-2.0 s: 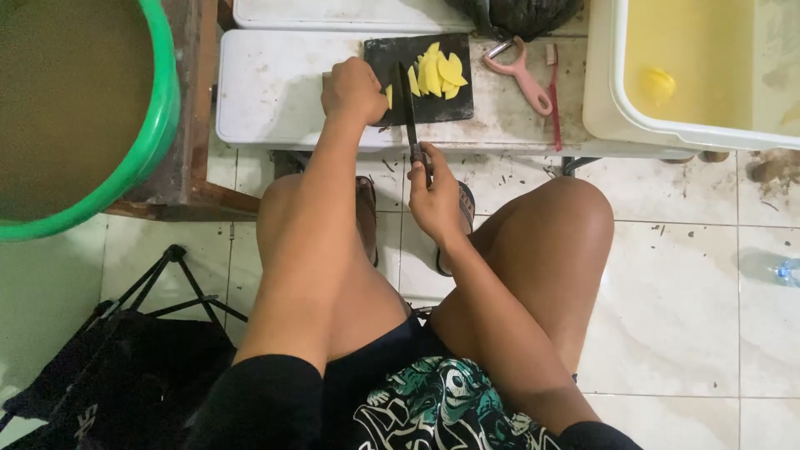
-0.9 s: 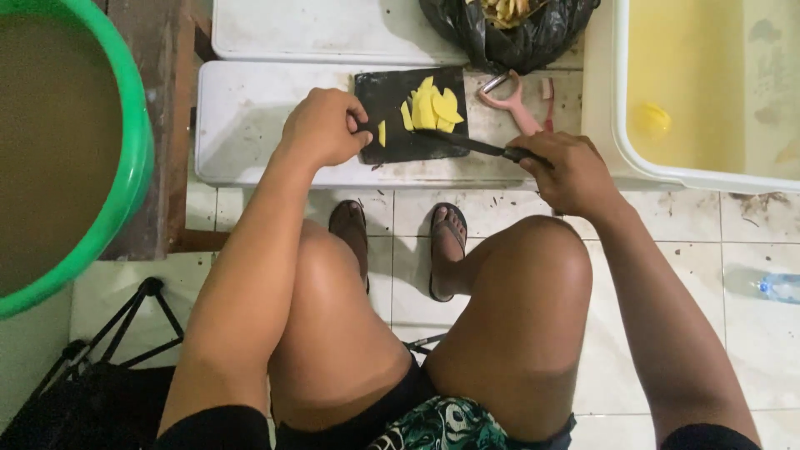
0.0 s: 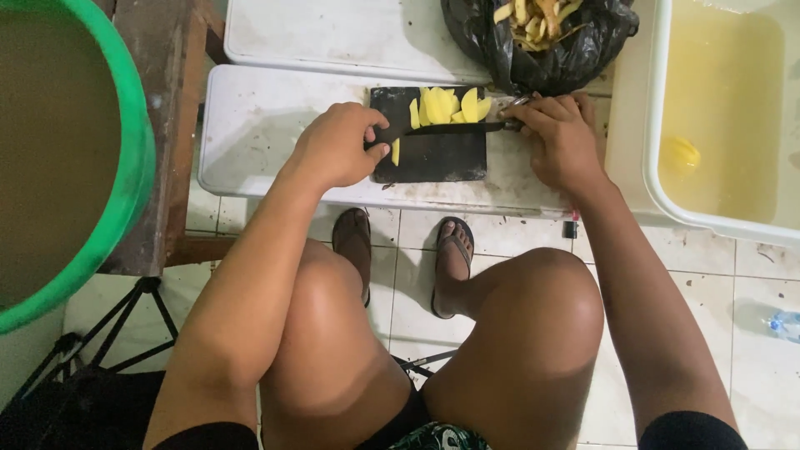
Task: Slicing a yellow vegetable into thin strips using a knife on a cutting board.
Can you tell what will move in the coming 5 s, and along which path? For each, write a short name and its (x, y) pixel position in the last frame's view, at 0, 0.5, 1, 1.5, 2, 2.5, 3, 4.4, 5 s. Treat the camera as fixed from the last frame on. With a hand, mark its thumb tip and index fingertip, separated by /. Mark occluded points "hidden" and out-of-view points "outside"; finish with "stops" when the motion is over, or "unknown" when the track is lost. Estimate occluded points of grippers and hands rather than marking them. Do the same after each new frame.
dark kitchen knife: (475, 127) (475, 122) (442, 193) (408, 188) (407, 190) (411, 188) (409, 186) (409, 192) (406, 186)
small yellow vegetable slice: (395, 151) (395, 155) (396, 144) (395, 140) stops
left hand: (376, 150)/(380, 129) (376, 157)/(378, 146) (374, 149)/(379, 154) (380, 144)/(380, 147) (383, 139)/(379, 141) stops
right hand: (524, 123)/(506, 113) (526, 143)/(514, 126) (448, 242)/(453, 208) (413, 235)/(417, 204) (410, 236)/(416, 204) (413, 234)/(417, 204) (412, 231)/(416, 199) (412, 244)/(416, 213) (406, 232)/(412, 202)

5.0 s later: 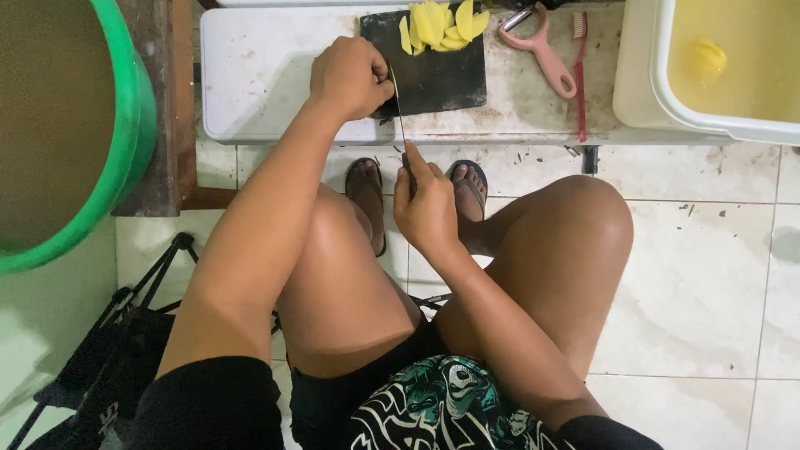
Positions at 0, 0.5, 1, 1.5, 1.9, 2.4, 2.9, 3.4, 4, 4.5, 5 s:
dark kitchen knife: (402, 129) (418, 130) (408, 128) (402, 129) (402, 130) (403, 132) (408, 138) (433, 137) (435, 132) (453, 129) (449, 136)
small yellow vegetable slice: (392, 82) (393, 83) (393, 83) (390, 83) (393, 83) (393, 83) (392, 85) (389, 86) (428, 79) (451, 71) (446, 73)
left hand: (379, 86)/(377, 88) (377, 85)/(378, 87) (374, 89)/(374, 87) (374, 89)/(372, 89) (374, 88)/(373, 90) (377, 82)/(375, 85) (378, 84)/(376, 88) (373, 84)/(376, 84) (373, 63)/(384, 64) (442, 95)/(439, 89) (452, 81)/(453, 91)
right hand: (405, 175)/(410, 145) (421, 182)/(427, 155) (412, 182)/(417, 154) (408, 183)/(412, 154) (407, 183)/(411, 154) (410, 182)/(413, 155) (417, 194)/(420, 164) (441, 191)/(443, 160) (441, 181)/(444, 151) (451, 185)/(457, 148) (450, 182)/(453, 149)

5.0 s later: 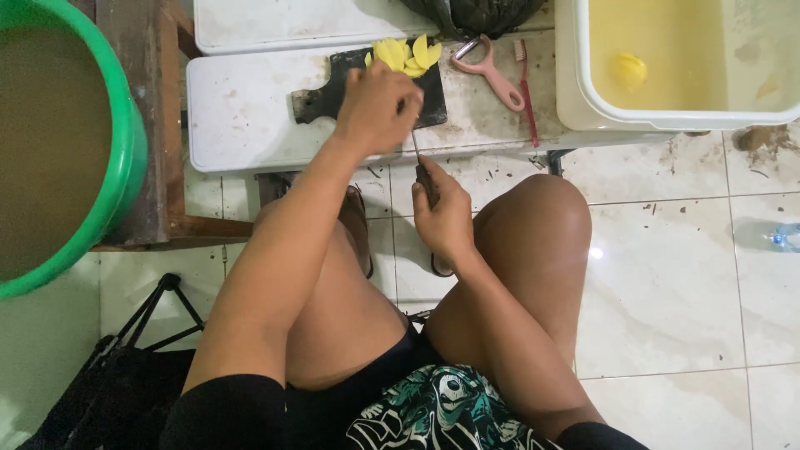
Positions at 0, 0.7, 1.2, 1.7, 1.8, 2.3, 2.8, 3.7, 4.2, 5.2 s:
dark kitchen knife: (416, 150) (424, 138) (423, 139) (402, 138) (389, 140) (372, 139) (369, 141) (371, 145) (377, 139) (368, 145)
long yellow vegetable slice: (369, 59) hidden hidden (368, 110) (365, 110) (356, 110) stops
left hand: (414, 102)/(417, 111) (376, 78)/(379, 64) (373, 60)/(375, 66) (358, 104)/(357, 111) (355, 105)/(353, 111) (336, 102)/(343, 106) (342, 112)/(342, 112) stops
right hand: (421, 192)/(422, 162) (438, 177)/(435, 151) (433, 177)/(430, 151) (415, 183)/(412, 155) (404, 188)/(400, 158) (387, 186)/(386, 157) (381, 187)/(378, 154) (387, 201)/(383, 173) (388, 186)/(385, 158) (380, 190)/(377, 160)

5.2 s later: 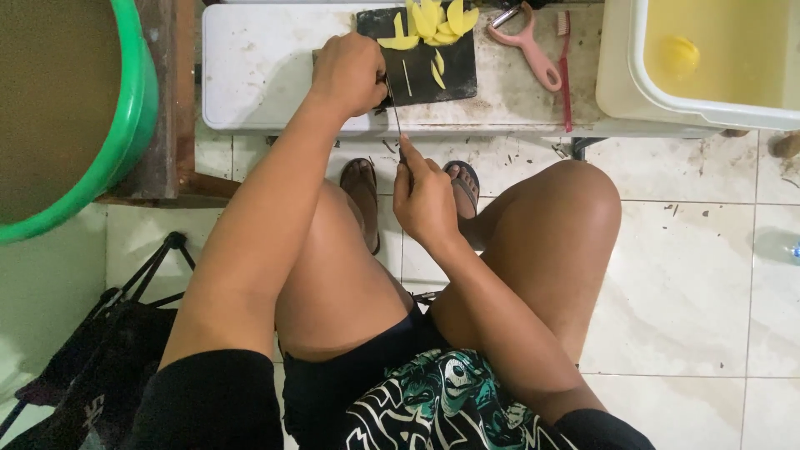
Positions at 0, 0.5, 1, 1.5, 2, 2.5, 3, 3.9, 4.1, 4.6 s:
dark kitchen knife: (398, 124) (398, 122) (406, 122) (399, 117) (396, 119) (400, 119) (395, 121) (406, 122) (400, 122) (414, 122)
long yellow vegetable slice: (385, 82) (386, 81) (388, 80) (387, 77) (387, 78) (388, 79) (387, 80) (402, 79) (404, 81) (409, 76)
left hand: (368, 83)/(369, 82) (371, 84)/(365, 85) (365, 80)/(366, 86) (367, 77)/(367, 81) (367, 78)/(370, 77) (359, 73)/(364, 80) (356, 75)/(363, 77) (362, 66)/(367, 75) (354, 62)/(361, 74) (365, 50)/(370, 41)
right hand: (405, 173)/(404, 141) (405, 170)/(405, 141) (413, 173)/(413, 145) (408, 170)/(408, 140) (403, 168)/(404, 140) (410, 172)/(410, 144) (404, 174)/(406, 144) (415, 176)/(418, 150) (411, 177)/(411, 149) (425, 174)/(424, 147)

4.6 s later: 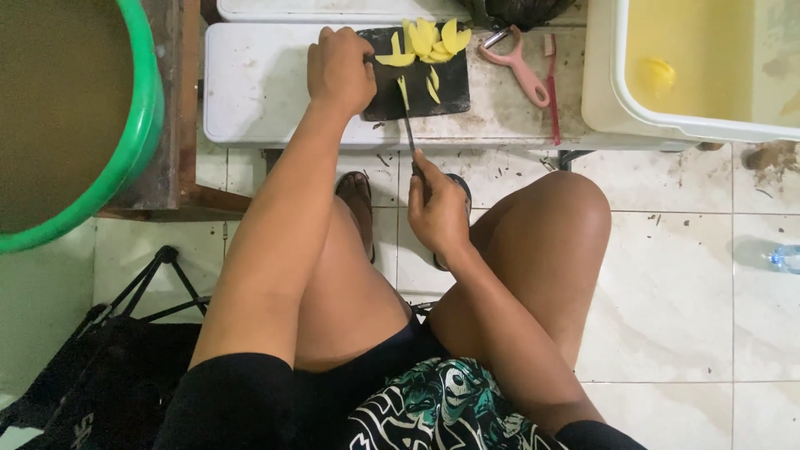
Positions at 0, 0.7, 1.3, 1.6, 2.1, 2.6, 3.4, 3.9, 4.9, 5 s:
dark kitchen knife: (409, 134) (436, 121) (425, 119) (416, 124) (410, 122) (404, 126) stops
long yellow vegetable slice: (402, 91) (436, 87) stops
curved yellow vegetable slice: (395, 60) (402, 70) (386, 98) (388, 97) (390, 95) (392, 92) stops
left hand: (360, 66)/(365, 58) (376, 74)/(382, 74) (376, 84)/(385, 74) (379, 82)/(382, 69) (378, 81)/(379, 77) (373, 93)/(376, 100) (380, 93)/(377, 95) stops
right hand: (420, 183)/(418, 158) (440, 172)/(443, 145) (433, 173)/(434, 146) (423, 177)/(424, 148) (421, 177)/(420, 148) (411, 176)/(413, 148) (405, 175)/(407, 148) (403, 172)/(405, 148) (408, 182)/(410, 154) (408, 181)/(410, 153)

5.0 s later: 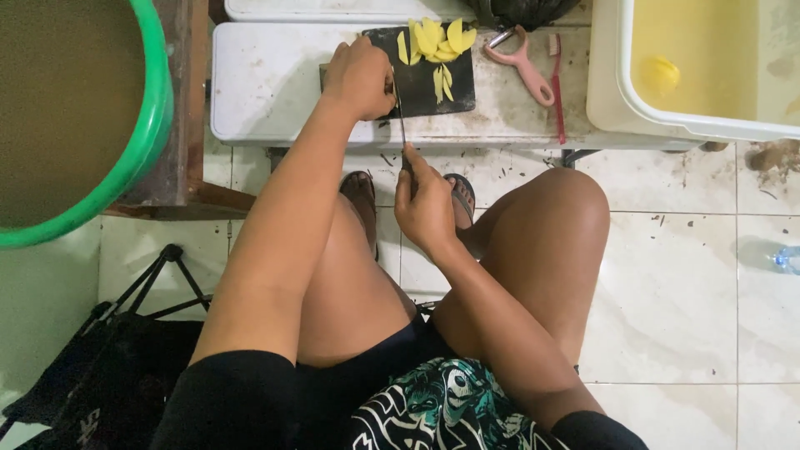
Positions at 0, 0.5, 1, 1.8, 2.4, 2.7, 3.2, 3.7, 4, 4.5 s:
right hand: (407, 178)/(410, 150) (402, 178)/(405, 151) (416, 178)/(417, 153) (407, 178)/(407, 151) (403, 171)/(405, 146) (409, 172)/(413, 146) (408, 176)/(410, 149) (405, 175)/(406, 149) (404, 174)/(406, 148) (423, 184)/(425, 159)

